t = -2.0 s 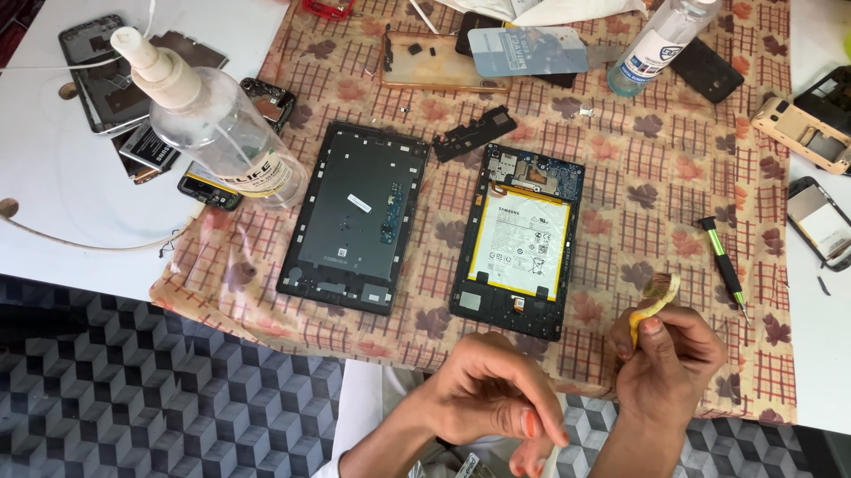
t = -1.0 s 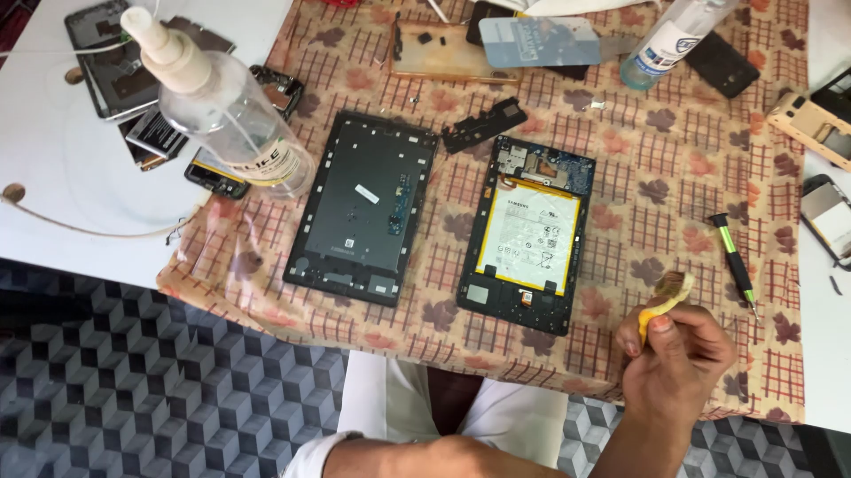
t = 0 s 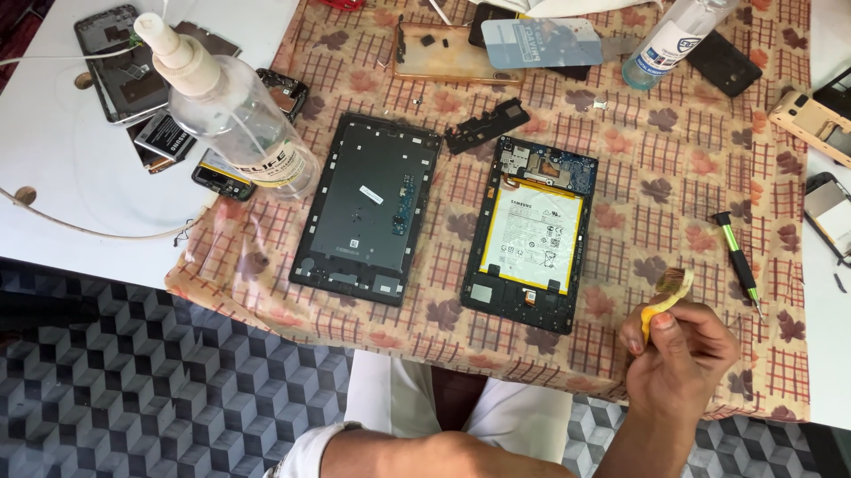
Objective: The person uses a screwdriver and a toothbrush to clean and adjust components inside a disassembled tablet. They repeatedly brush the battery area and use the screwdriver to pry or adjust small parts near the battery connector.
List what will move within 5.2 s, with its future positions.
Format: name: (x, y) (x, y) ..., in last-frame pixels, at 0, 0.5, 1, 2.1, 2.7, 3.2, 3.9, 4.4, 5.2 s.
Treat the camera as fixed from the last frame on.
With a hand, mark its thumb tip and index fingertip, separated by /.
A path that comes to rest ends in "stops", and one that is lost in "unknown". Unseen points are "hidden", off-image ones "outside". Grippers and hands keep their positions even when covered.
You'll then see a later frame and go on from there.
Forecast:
opened tablet with yellow-edged battery: (531, 235) (531, 235) (531, 235) (527, 227) (521, 272) (521, 260) (536, 192) (563, 245) (543, 237)
yellow toothbrush: (658, 308) (656, 307) (661, 307) (684, 314) (742, 335) (808, 403) outside (824, 459) (693, 413)
left hand: outside outside (503, 449)/(485, 429) (525, 345)/(528, 303) (503, 370)/(510, 358) (493, 332)/(502, 321) (480, 251)/(489, 202) (543, 331)/(565, 303) (550, 347)/(532, 300)
right hand: (667, 316)/(661, 319) (666, 319)/(658, 320) (669, 319)/(660, 321) (685, 323)/(674, 326) (742, 340)/(724, 348) (828, 405)/(798, 422) outside (810, 448)/(793, 444) (676, 417)/(677, 403)

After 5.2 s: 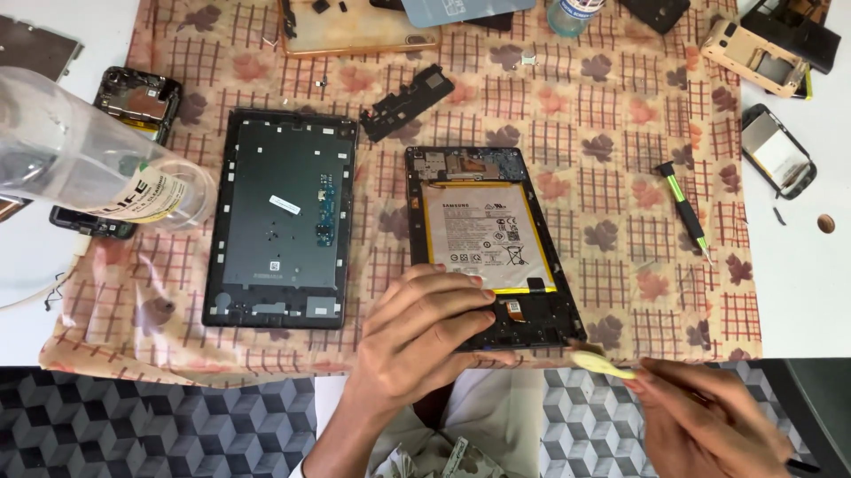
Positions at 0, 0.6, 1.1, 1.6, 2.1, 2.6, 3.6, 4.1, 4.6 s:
opened tablet with yellow-edged battery: (489, 244) (488, 239) (480, 234) (480, 236) (477, 237) (482, 233) (476, 234) (481, 234) (484, 233)
yellow toothbrush: (652, 382) (576, 365) (587, 356) (597, 361) (592, 358) (564, 355) (583, 355) (576, 351) (568, 352)
left hand: (511, 360)/(486, 314) (495, 350)/(487, 309) (486, 340)/(488, 305) (476, 352)/(485, 306) (479, 335)/(485, 309) stops
right hand: (636, 388)/(636, 375) (587, 369)/(586, 363) (617, 366)/(606, 357) (609, 372)/(600, 367) (600, 364)/(592, 358) (586, 365)/(577, 362) (598, 360)/(587, 352) (589, 354)/(581, 348) (597, 358)/(585, 357)

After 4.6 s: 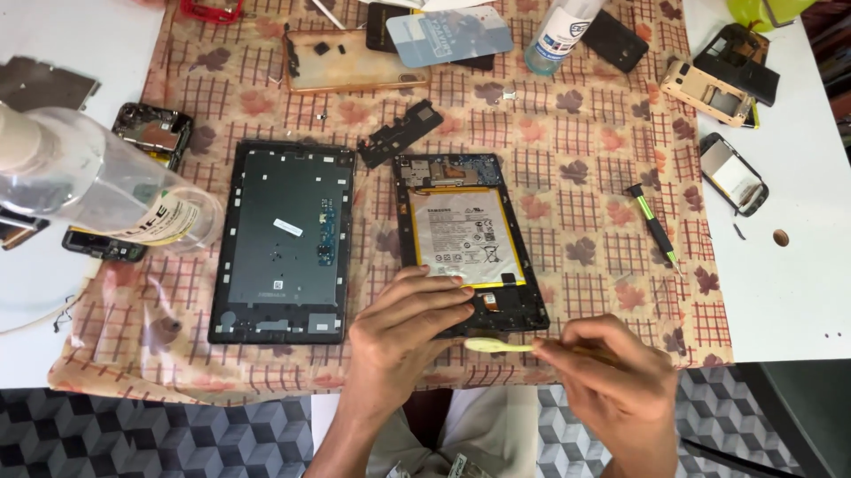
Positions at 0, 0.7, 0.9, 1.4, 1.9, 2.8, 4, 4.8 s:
opened tablet with yellow-edged battery: (467, 240) (469, 242) (472, 244) (467, 242) (461, 241) (462, 240) (460, 271) (469, 268)
yellow toothbrush: (548, 349) (612, 353) (535, 356) (538, 354) (589, 354) (593, 354) (615, 339) (600, 352)
left hand: (471, 336)/(470, 309) (476, 340)/(471, 309) (473, 343)/(471, 312) (463, 342)/(456, 310) (458, 344)/(447, 311) (457, 343)/(442, 311) (410, 365)/(401, 318) (412, 368)/(406, 320)
right hand: (574, 354)/(563, 352) (601, 347)/(602, 336) (556, 359)/(548, 356) (556, 357)/(553, 352) (584, 359)/(579, 343) (597, 358)/(592, 350) (511, 309)/(522, 295) (597, 336)/(571, 326)

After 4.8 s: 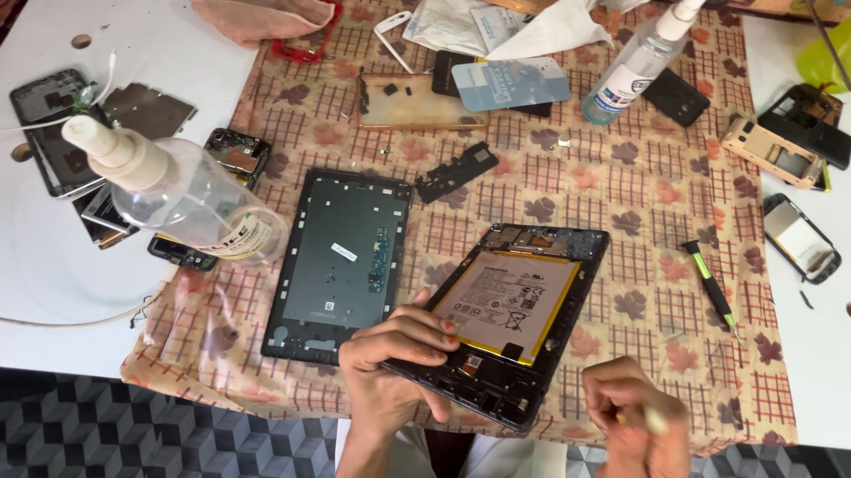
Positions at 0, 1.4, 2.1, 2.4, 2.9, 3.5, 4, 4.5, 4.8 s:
opened tablet with yellow-edged battery: (503, 316) (503, 315) (500, 321) (505, 324) (510, 328) stops
yellow toothbrush: (638, 417) (545, 423) (584, 354) (574, 387) (696, 430) (676, 445) (662, 441) (668, 442) (669, 447)
left hand: (440, 411)/(437, 362) (452, 408)/(440, 357) (453, 408)/(444, 363) (455, 410)/(446, 367) (471, 420)/(457, 376) (475, 420)/(463, 377) (475, 422)/(460, 380) (476, 424)/(468, 377) (464, 418)/(458, 375)
right hand: (635, 399)/(607, 385) (558, 398)/(555, 394) (583, 378)/(568, 352) (570, 391)/(554, 375) (636, 408)/(620, 393) (559, 436)/(583, 400) (561, 430)/(572, 409) (564, 417)/(581, 395) (577, 423)/(595, 415)

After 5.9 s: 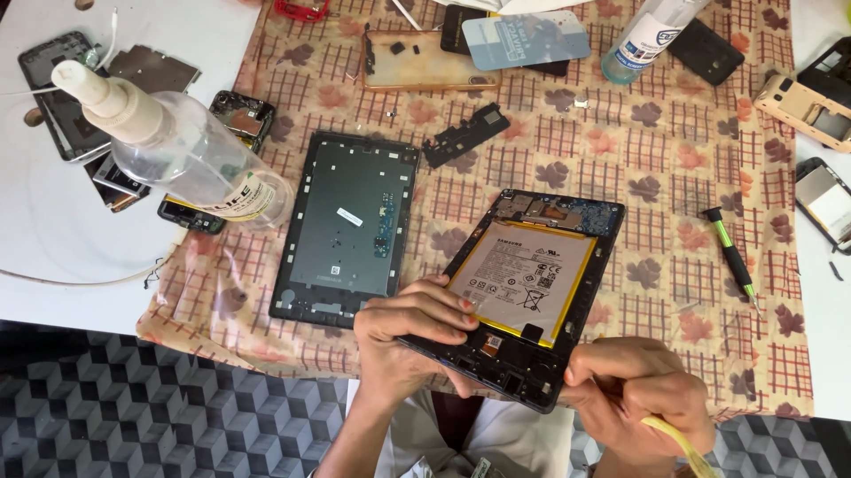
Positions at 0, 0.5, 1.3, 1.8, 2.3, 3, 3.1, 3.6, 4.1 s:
yellow toothbrush: (678, 438) (683, 415) (595, 382) (600, 362) (597, 348) (656, 385) (628, 366) (637, 397) (689, 351)
right hand: (568, 378)/(634, 390) (653, 426)/(648, 357) (587, 365)/(591, 354) (590, 370)/(592, 352) (610, 346)/(613, 334) (617, 368)/(634, 322) (577, 341)/(605, 313) (582, 330)/(593, 308) (696, 349)/(680, 279)

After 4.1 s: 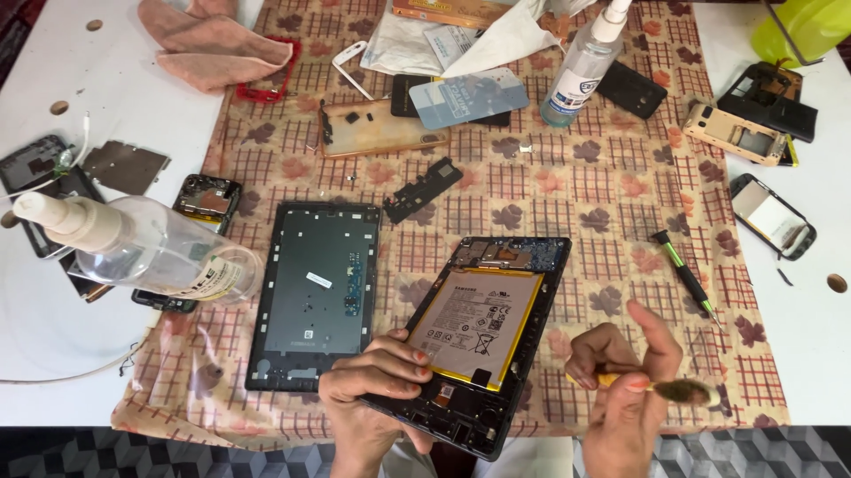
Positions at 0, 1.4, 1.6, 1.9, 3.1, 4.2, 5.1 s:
yellow toothbrush: (638, 384) (556, 347) (564, 324) (567, 317) (556, 389) (551, 382) (549, 377)
right hand: (639, 383)/(625, 311) (566, 334)/(552, 358) (573, 331)/(546, 357) (577, 329)/(565, 355) (560, 382)/(562, 363) (558, 377)/(559, 361) (564, 375)/(563, 358)

